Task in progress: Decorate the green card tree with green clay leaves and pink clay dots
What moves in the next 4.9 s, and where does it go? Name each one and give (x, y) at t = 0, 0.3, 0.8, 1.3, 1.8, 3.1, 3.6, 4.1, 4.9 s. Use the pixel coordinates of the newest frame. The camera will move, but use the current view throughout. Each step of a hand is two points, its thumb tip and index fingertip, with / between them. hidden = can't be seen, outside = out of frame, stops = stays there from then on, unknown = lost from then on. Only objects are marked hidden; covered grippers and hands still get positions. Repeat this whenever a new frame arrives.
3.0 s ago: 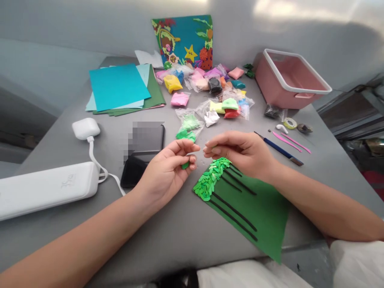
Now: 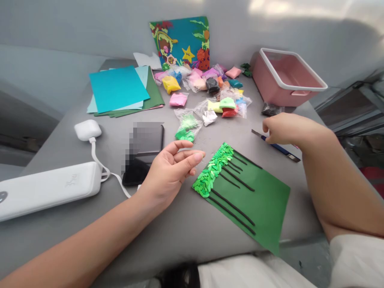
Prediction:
blue craft knife: (277, 146) (262, 130) (218, 141) (217, 143) (217, 143) (256, 136) stops
small green clay leaf: hidden (206, 146) (207, 147) (207, 147) (208, 146) (206, 148) (206, 156) (204, 158) (212, 154)
left hand: (205, 153)/(190, 146) (188, 142)/(197, 143) (181, 138)/(201, 143) (180, 138)/(200, 144) (179, 137)/(201, 143) (200, 150)/(200, 145) (207, 154)/(199, 148) (208, 155)/(199, 152) (194, 151)/(191, 148)
right hand: (266, 137)/(268, 134) (254, 129)/(255, 127) (228, 138)/(215, 138) (230, 141)/(217, 144) (226, 143)/(215, 146) (211, 152)/(204, 151) (207, 164)/(203, 154) (217, 163)/(208, 162) (213, 150)/(210, 150)

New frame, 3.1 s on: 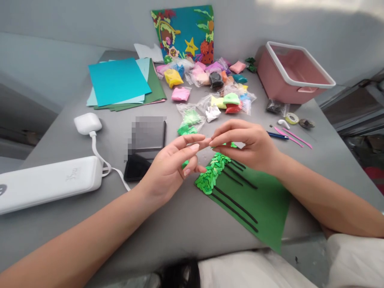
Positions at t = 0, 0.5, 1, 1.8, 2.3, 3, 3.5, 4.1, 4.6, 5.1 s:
small green clay leaf: (211, 144) (211, 153) (208, 155) (215, 151) (215, 151) (207, 153) (207, 156) (215, 153) (214, 156) (214, 156)
left hand: (205, 146)/(205, 141) (212, 151)/(203, 145) (213, 151)/(203, 149) (197, 147)/(194, 145) (197, 147)/(195, 145) (212, 150)/(203, 151) (213, 153)/(205, 154) (203, 154)/(205, 151) (201, 165)/(207, 155) (201, 165)/(208, 156)
right hand: (216, 148)/(209, 148) (211, 161)/(208, 150) (222, 160)/(213, 159) (216, 147)/(213, 147) (213, 147)/(213, 147) (213, 155)/(205, 150) (215, 159)/(209, 158) (219, 149)/(217, 152) (219, 153)/(215, 155) (218, 154)/(214, 155)

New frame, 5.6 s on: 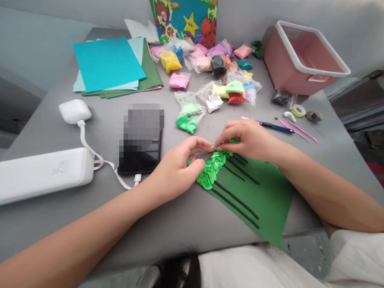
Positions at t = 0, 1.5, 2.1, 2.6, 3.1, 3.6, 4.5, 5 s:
green clay lump: (188, 162) (189, 166) hidden hidden (197, 148) (212, 151) (208, 146) (197, 148)
left hand: (203, 161)/(210, 150) (204, 163)/(213, 152) (202, 164)/(214, 154) (204, 166)/(216, 155) (203, 152)/(208, 139) (216, 149)/(209, 134) (213, 144)/(206, 140) (200, 139)/(204, 137)
right hand: (219, 147)/(215, 148) (227, 147)/(214, 150) (232, 148)/(219, 154) (235, 147)/(221, 155) (230, 129)/(225, 127) (215, 156)/(211, 152) (221, 137)/(217, 139) (223, 136)/(224, 135)

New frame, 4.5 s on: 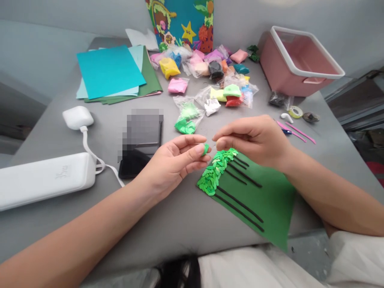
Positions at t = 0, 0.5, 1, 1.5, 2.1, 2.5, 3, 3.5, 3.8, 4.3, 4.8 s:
blue craft knife: (286, 131) (286, 131) (286, 131) (286, 131) (286, 131) (272, 126) (264, 123) (225, 145) (223, 146) (224, 146) (235, 135)
green clay lump: (206, 149) (195, 151) (185, 166) (189, 177) (186, 174) (184, 172) (182, 168) stops
small green clay leaf: hidden (219, 136) (214, 152) (220, 159) (224, 172) (218, 162) (214, 148) stops
left hand: (209, 147)/(204, 142) (198, 142)/(202, 140) (202, 149)/(206, 146) (214, 156)/(220, 152) (206, 177)/(217, 152) (224, 167)/(207, 145) (190, 137)/(204, 139) (189, 136)/(205, 140) (190, 136)/(205, 140) (189, 136)/(206, 141) (187, 134)/(205, 141)
right hand: (217, 140)/(214, 142) (219, 139)/(220, 138) (220, 155)/(216, 150) (223, 172)/(220, 170) (225, 183)/(222, 169) (240, 152)/(234, 133) (260, 126)/(253, 123) (243, 146)/(224, 143) (239, 148)/(223, 144) (239, 148)/(221, 146) (247, 138)/(232, 134)

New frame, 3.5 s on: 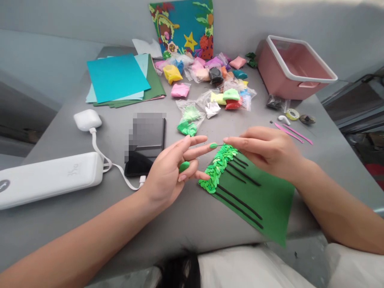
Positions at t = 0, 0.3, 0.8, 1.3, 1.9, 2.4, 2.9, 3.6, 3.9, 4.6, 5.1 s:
blue craft knife: (224, 144) (223, 145) (223, 145) (234, 135) (249, 130) (261, 126) stops
green clay lump: (184, 166) (185, 166) (184, 166) (184, 166) (190, 172) (193, 173) (189, 169) hidden hidden hidden hidden
small green clay leaf: (213, 146) (213, 147) (213, 148) (214, 146) (223, 153) (222, 155) (220, 156) (216, 161) (215, 158) (212, 158) (210, 160)
left hand: (191, 136)/(206, 140) (192, 136)/(206, 140) (191, 136)/(207, 141) (189, 135)/(206, 141) (205, 143)/(216, 148) (205, 146)/(217, 149) (221, 161)/(216, 153) (222, 158)/(210, 154) (208, 143)/(205, 150) (204, 159)/(207, 151) (198, 159)/(207, 151)
right hand: (241, 145)/(224, 143) (238, 147)/(223, 143) (238, 148)/(221, 145) (245, 137)/(231, 134) (240, 131)/(234, 130) (228, 160)/(219, 158) (227, 164)/(220, 159) (225, 166)/(217, 167) (221, 159)/(216, 161) (216, 154)/(212, 155) (213, 157)/(210, 158)

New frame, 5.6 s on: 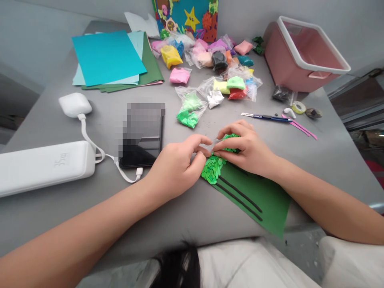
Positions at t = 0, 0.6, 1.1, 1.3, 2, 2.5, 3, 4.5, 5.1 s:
green clay lump: hidden hidden hidden hidden (191, 143) (221, 160) (220, 156) (188, 157) (195, 164)
left hand: (200, 153)/(210, 146) (201, 154)/(211, 145) (202, 154)/(212, 147) (202, 154)/(212, 147) (195, 145)/(208, 136) (228, 165)/(220, 139) (227, 159)/(220, 144) (206, 141)/(204, 138) (219, 148)/(226, 140)
right hand: (216, 151)/(212, 153) (227, 151)/(214, 154) (231, 152)/(218, 160) (230, 152)/(217, 160) (237, 141)/(225, 147) (221, 162)/(215, 156) (226, 161)/(222, 163) (237, 142)/(238, 139) (230, 157)/(227, 160)

